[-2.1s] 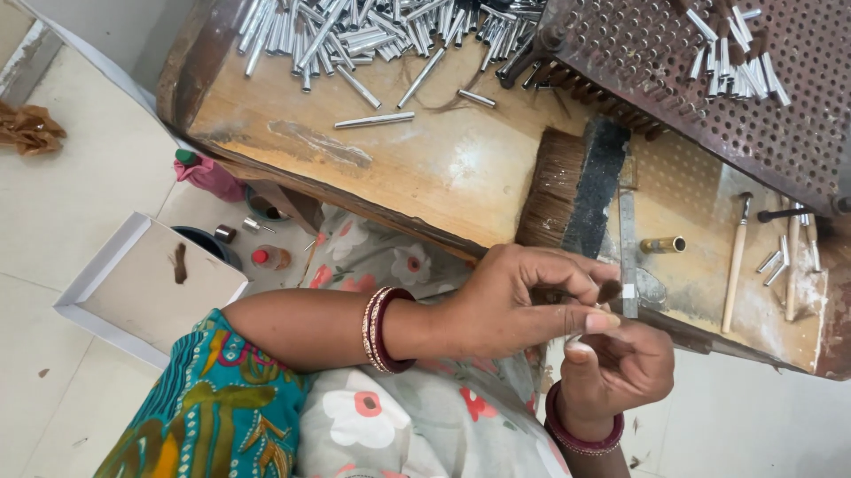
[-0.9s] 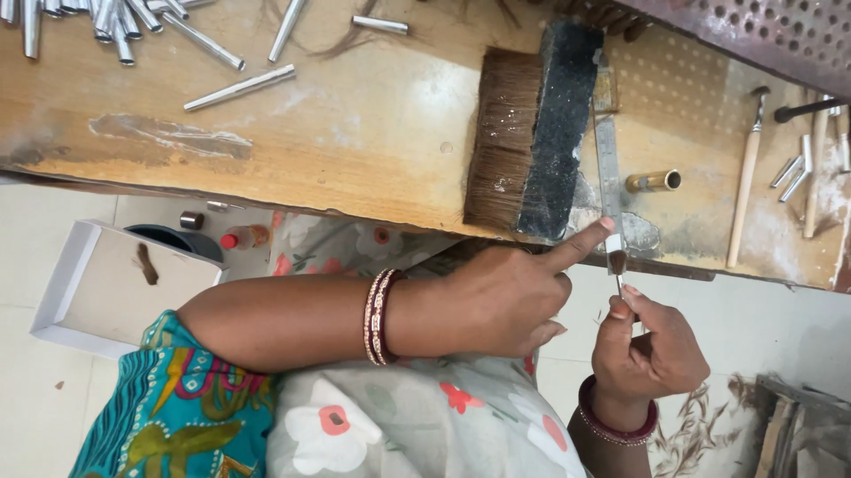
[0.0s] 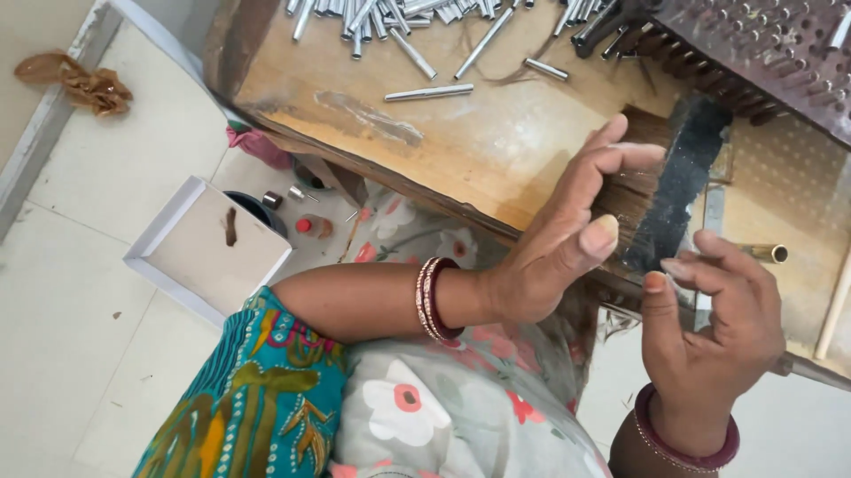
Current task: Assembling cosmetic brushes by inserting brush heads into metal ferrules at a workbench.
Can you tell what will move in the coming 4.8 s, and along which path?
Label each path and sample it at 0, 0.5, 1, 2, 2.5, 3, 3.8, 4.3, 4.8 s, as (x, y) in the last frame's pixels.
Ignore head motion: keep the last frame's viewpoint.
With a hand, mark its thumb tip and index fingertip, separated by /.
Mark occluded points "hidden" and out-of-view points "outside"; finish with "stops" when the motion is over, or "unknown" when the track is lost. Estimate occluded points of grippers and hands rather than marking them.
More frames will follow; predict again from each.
brass cylindrical mould: (763, 254) (763, 254) (763, 254) (763, 254) (763, 254) (763, 254) (774, 282) (762, 271) (744, 260)
tuft of brown bristles: hidden hidden (674, 262) hidden hidden (791, 260) (772, 279) (763, 268) (765, 285)
left hand: (609, 236)/(644, 164) (583, 255)/(604, 218) (587, 255)/(587, 239) (730, 300)/(849, 235) (734, 274)/(820, 228) (731, 289)/(832, 203) (624, 176)/(607, 170) (614, 186)/(604, 168) (609, 185)/(601, 166)
right hand: (652, 270)/(673, 270) (605, 242)/(622, 253) (687, 273)/(700, 270) (796, 273)/(785, 281) (773, 271)/(773, 272) (779, 281)/outside (729, 260)/(764, 269) (720, 260)/(753, 266) (762, 251)/(781, 256)

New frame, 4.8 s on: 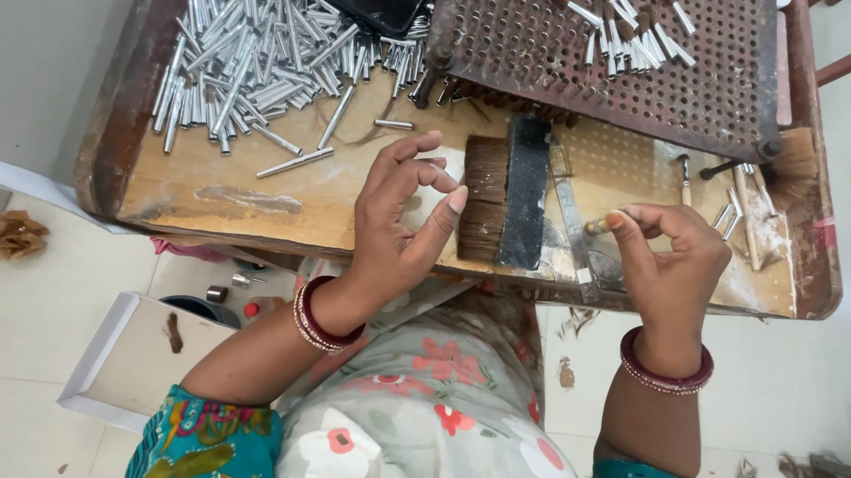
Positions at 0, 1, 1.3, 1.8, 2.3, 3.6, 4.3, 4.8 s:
tuft of brown bristles: (621, 241) (614, 279) hidden hidden hidden (573, 291) (572, 297) hidden
left hand: (458, 197)/(448, 184) (590, 272)/(590, 267) (595, 278)/(579, 282) (343, 97)/(349, 86) (379, 127)/(389, 107) (518, 290)/(535, 273) (518, 288)/(526, 271) (522, 305)/(532, 289)
right hand: (614, 214)/(631, 214) (631, 309)/(626, 274) (605, 280)/(609, 283) (667, 288)/(678, 273) (643, 282)/(642, 273) (593, 297)/(585, 285) (581, 348)/(603, 277) (548, 385)/(601, 281)

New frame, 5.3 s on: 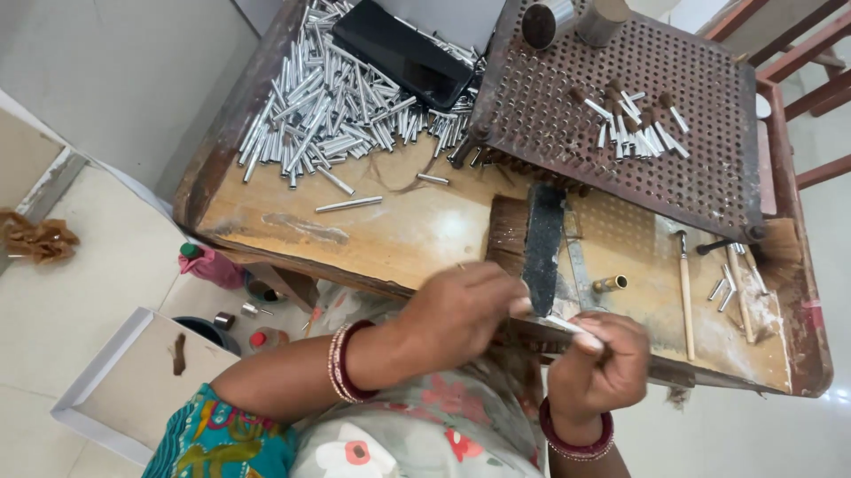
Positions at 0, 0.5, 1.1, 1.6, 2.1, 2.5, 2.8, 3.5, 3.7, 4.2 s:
thin wooden-handled brush: (686, 295) (686, 295) (581, 339) (562, 323) (627, 282) stops
tuft of brown bristles: hidden hidden hidden hidden (539, 295) (547, 304) (553, 310) (567, 323) (584, 334) (590, 354)
silver metal ferrule: (565, 325) (560, 291) (506, 245) (514, 264) (539, 306) (543, 332) (542, 338) (565, 343) (581, 356) (593, 372)
left hand: (516, 306)/(520, 297) (553, 310)/(560, 300) (505, 258)/(511, 252) (515, 276)/(516, 278) (536, 318)/(538, 310) (531, 311)/(535, 308) (528, 303)/(527, 312) (558, 351)/(550, 350) (555, 361)/(550, 347) (536, 381)/(528, 377)
right hand: (568, 329)/(579, 321) (576, 316)/(586, 307) (592, 339)/(603, 339) (568, 325)/(578, 331) (551, 344)/(561, 310) (545, 352)/(555, 338) (548, 361)/(558, 347) (562, 370)/(569, 360) (580, 364)/(605, 363) (601, 377)/(600, 374)

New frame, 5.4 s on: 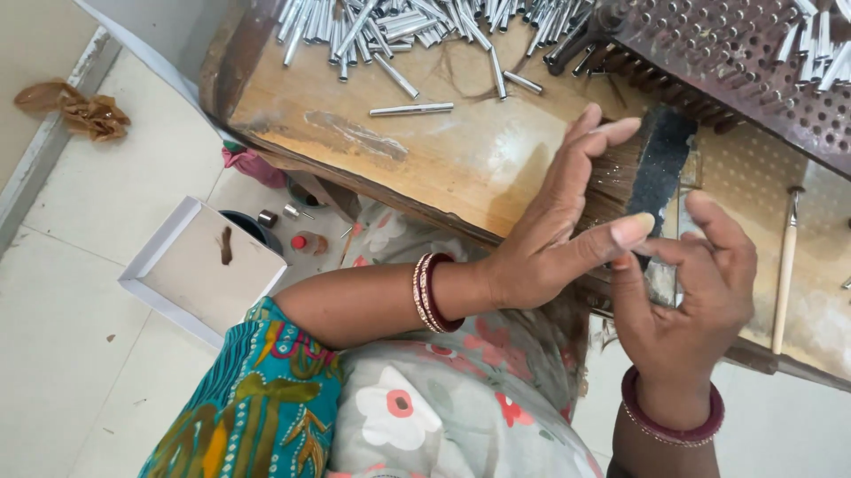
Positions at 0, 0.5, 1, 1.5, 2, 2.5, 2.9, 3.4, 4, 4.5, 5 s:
brass cylindrical mould: (730, 257) (730, 257) (730, 257) (730, 257) (730, 257) (744, 254) (733, 260) (722, 265) (714, 260) (725, 264) (703, 254)
tuft of brown bristles: hidden hidden (678, 249) (673, 279) (682, 284) (763, 267) (752, 267) (738, 266) (726, 260) (734, 263) (735, 277)
left hand: (634, 235)/(620, 136) (580, 242)/(588, 206) (595, 246)/(595, 201) (662, 296)/(654, 282) (671, 293)/(655, 290) (743, 258)/(777, 175) (732, 273)/(785, 215) (702, 274)/(817, 183) (614, 180)/(600, 161) (602, 175)/(588, 157) (603, 186)/(590, 171)
right hand: (626, 247)/(644, 240) (601, 230)/(613, 233) (693, 262)/(711, 264) (660, 289)/(678, 283) (653, 321)/(695, 282) (803, 270)/(790, 275) (749, 266)/(744, 271) (673, 300)/(765, 262) (695, 248)/(722, 256) (689, 245)/(721, 255) (731, 241)/(741, 249)

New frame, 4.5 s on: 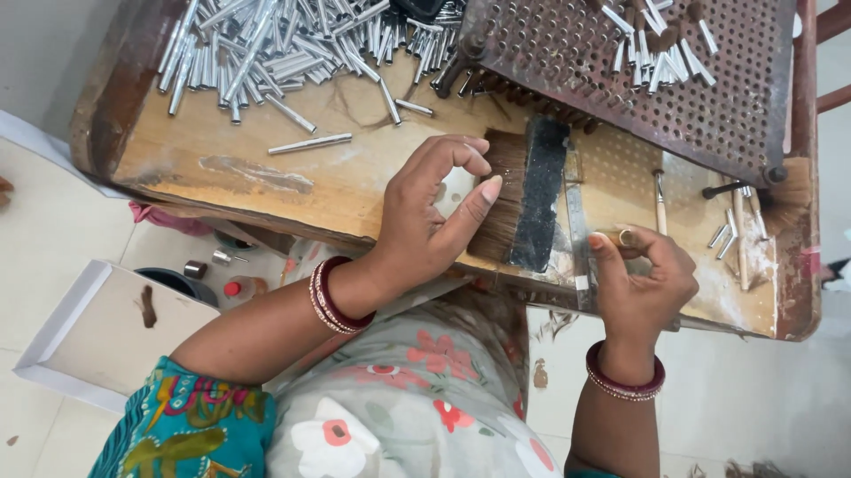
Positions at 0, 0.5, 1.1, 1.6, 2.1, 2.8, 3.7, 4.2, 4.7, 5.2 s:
brass cylindrical mould: (621, 240) (602, 234) (608, 230) (608, 230) (608, 230) (608, 230) (634, 241) (632, 238) (611, 231) (616, 233)
tuft of brown bristles: (628, 238) (626, 251) (623, 275) (601, 285) (614, 257) (630, 224) (632, 238) (634, 235) (640, 238) (647, 241)
left hand: (492, 180)/(477, 165) (495, 189)/(481, 177) (597, 277)/(588, 271) (598, 280)/(581, 282) (627, 236)/(668, 177) (592, 234)/(646, 141) (522, 181)/(508, 175) (508, 177)/(498, 166) (502, 183)/(490, 171) (554, 224)/(551, 199)
right hand: (589, 229)/(616, 233) (620, 220)/(630, 225) (652, 293)/(628, 293) (627, 289)/(627, 274) (647, 230)/(642, 240) (591, 264)/(670, 207) (604, 234)/(629, 237) (596, 228)/(624, 229) (611, 225)/(633, 221) (675, 240)/(664, 244)

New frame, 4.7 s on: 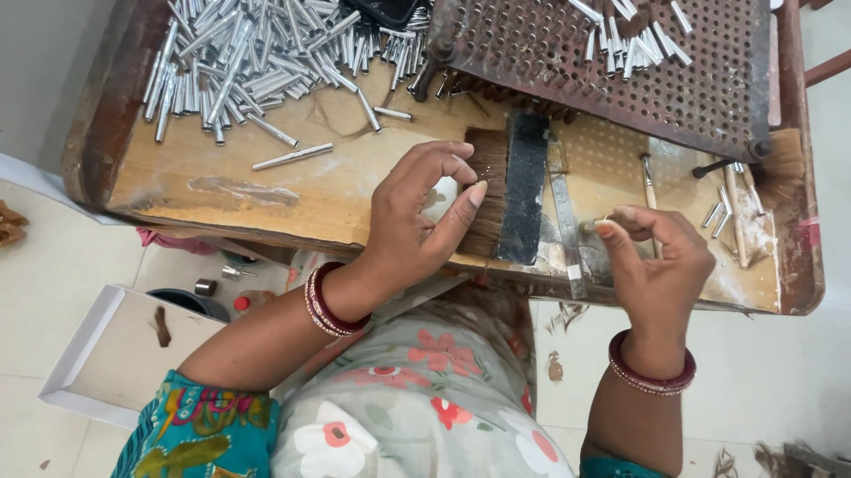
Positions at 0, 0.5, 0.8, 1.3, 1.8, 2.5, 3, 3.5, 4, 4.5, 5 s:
tuft of brown bristles: (626, 231) (632, 234) (616, 263) hidden hidden hidden (572, 277) (567, 281) (562, 284) hidden hidden
silver metal ferrule: hidden hidden hidden hidden hidden hidden (550, 273) (546, 283) (535, 280) (545, 295) (502, 237)
left hand: (477, 189)/(464, 179) (528, 226)/(523, 201) (588, 261)/(582, 250) (586, 266)/(570, 269) (388, 67)/(387, 65) (430, 107)/(442, 92) (530, 278)/(541, 257) (529, 287)/(534, 266) (524, 285)/(526, 271) (525, 297)/(535, 282) (512, 255)/(515, 247)
right hand: (597, 221)/(619, 215) (658, 230)/(650, 236) (651, 279)/(630, 277) (602, 281)/(607, 264) (681, 282)/(685, 271) (629, 260)/(631, 253) (599, 285)/(585, 271) (566, 286)/(578, 275) (573, 298)/(590, 266) (559, 355)/(584, 260) (654, 214)/(685, 208)

